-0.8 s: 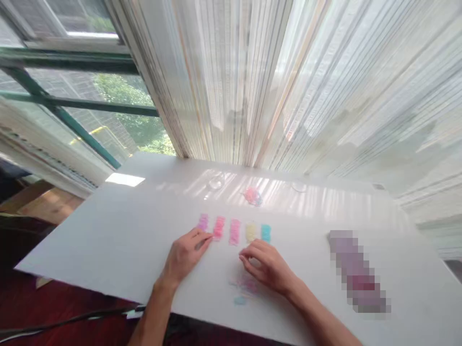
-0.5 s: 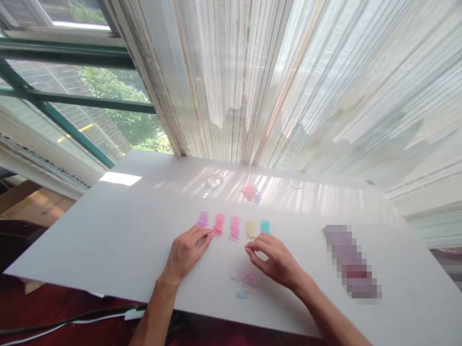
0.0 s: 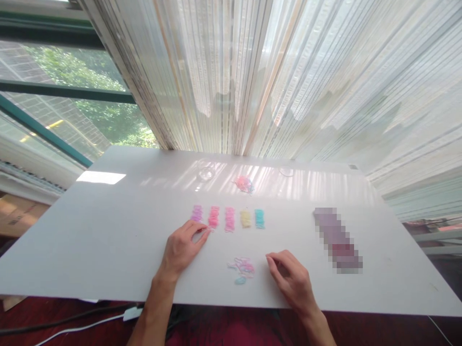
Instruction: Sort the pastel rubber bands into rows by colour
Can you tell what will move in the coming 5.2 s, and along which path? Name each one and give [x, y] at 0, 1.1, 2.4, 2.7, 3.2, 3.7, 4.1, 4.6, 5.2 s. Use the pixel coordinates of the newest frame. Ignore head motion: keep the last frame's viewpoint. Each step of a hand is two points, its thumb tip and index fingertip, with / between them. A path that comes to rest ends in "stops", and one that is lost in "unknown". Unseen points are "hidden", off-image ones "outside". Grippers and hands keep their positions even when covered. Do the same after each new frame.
left hand: [206, 229]/[206, 229] [236, 267]/[239, 260] [235, 260]/[239, 260] [238, 261]/[241, 257] [235, 258]/[239, 259] stops
right hand: [270, 259]/[267, 262] [255, 265]/[251, 265] [249, 264]/[245, 261] [249, 260]/[246, 262] [248, 262]/[245, 254] [246, 261]/[245, 262] [249, 260]/[247, 262] stops

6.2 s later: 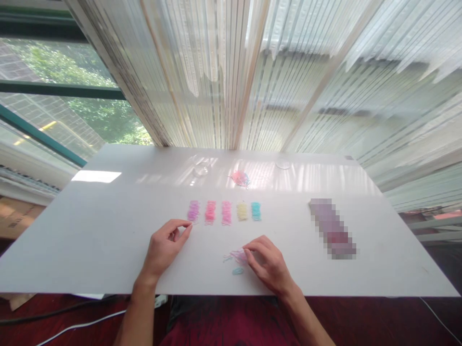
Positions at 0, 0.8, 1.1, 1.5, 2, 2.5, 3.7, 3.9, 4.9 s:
teal rubber band: [227, 259] [227, 259] [227, 259] [227, 259] [228, 258] [230, 257] [239, 249] stops
left hand: [189, 227]/[190, 227] [185, 223]/[187, 223] [185, 222]/[187, 220] [214, 246]/[218, 242] [221, 259]/[223, 261] [224, 258]/[226, 261] [234, 252]/[236, 251] stops
right hand: [248, 250]/[243, 252] [248, 250]/[243, 252] [247, 250]/[244, 253] [249, 250]/[244, 250] [253, 256]/[247, 256] [247, 259]/[242, 259] [243, 252]/[240, 253] [243, 252]/[240, 253] [245, 253]/[242, 242]

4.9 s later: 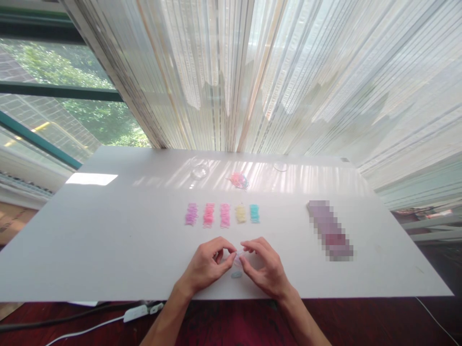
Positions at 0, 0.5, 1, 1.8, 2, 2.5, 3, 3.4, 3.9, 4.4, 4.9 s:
teal rubber band: [238, 252] [238, 252] [240, 250] [239, 251] [239, 251] [238, 250] [238, 250] [239, 250] [255, 223] stops
left hand: [233, 255]/[235, 255] [234, 255]/[236, 256] [234, 254]/[236, 251] [234, 253]/[238, 252] [233, 251]/[236, 250] [233, 252]/[236, 253] [232, 252]/[236, 252] [233, 252]/[236, 252] [234, 254]/[236, 251] [233, 253]/[236, 251] [231, 269]/[233, 267]
right hand: [244, 256]/[241, 245] [242, 256]/[239, 253] [245, 252]/[242, 254] [244, 253]/[240, 253] [245, 253]/[240, 253] [243, 252]/[238, 252] [242, 253]/[238, 253] [246, 251]/[241, 254] [261, 230]/[258, 231] [263, 219]/[260, 218] [252, 262]/[248, 263]

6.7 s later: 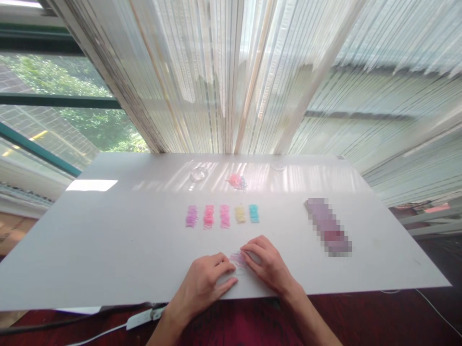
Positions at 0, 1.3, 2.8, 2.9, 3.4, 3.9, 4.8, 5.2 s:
teal rubber band: [235, 270] [240, 247] [240, 248] [240, 248] [240, 248] [248, 241] [254, 221] hidden
left hand: [233, 275]/[234, 272] [234, 251]/[238, 251] [234, 251]/[238, 252] [235, 251]/[237, 252] [235, 251]/[237, 252] [233, 249]/[236, 250] [230, 250]/[233, 248] [232, 252]/[234, 255]
right hand: [246, 253]/[241, 253] [245, 250]/[241, 251] [246, 250]/[241, 250] [247, 250]/[242, 250] [246, 250]/[242, 251] [254, 242]/[250, 243] [259, 231]/[255, 232] [245, 249]/[241, 249]

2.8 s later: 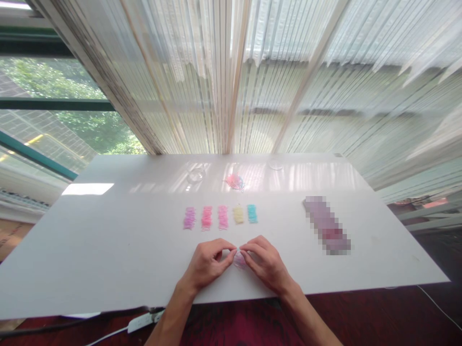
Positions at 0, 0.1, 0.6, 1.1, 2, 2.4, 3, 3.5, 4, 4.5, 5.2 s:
teal rubber band: [238, 249] [238, 249] [238, 249] [246, 241] [252, 221] hidden hidden hidden hidden hidden hidden
right hand: [244, 251]/[239, 251] [245, 251]/[240, 251] [244, 251]/[240, 252] [252, 242]/[248, 244] [258, 232]/[253, 232] [244, 250]/[240, 249] stops

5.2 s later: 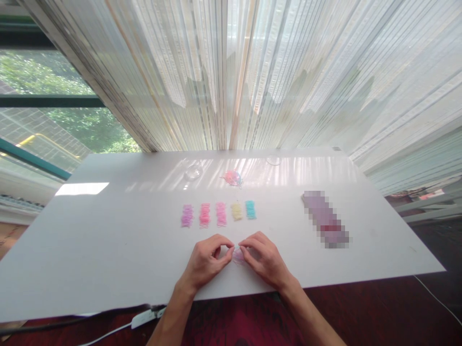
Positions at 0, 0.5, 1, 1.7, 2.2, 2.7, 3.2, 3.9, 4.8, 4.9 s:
teal rubber band: [237, 245] [237, 245] [236, 246] [238, 244] [252, 213] [250, 215] hidden hidden hidden hidden
right hand: [243, 248]/[238, 248] [241, 249]/[238, 250] [239, 251]/[237, 251] [243, 247]/[239, 248] [258, 214]/[255, 216] [259, 228]/[255, 226] [243, 248]/[240, 248] stops

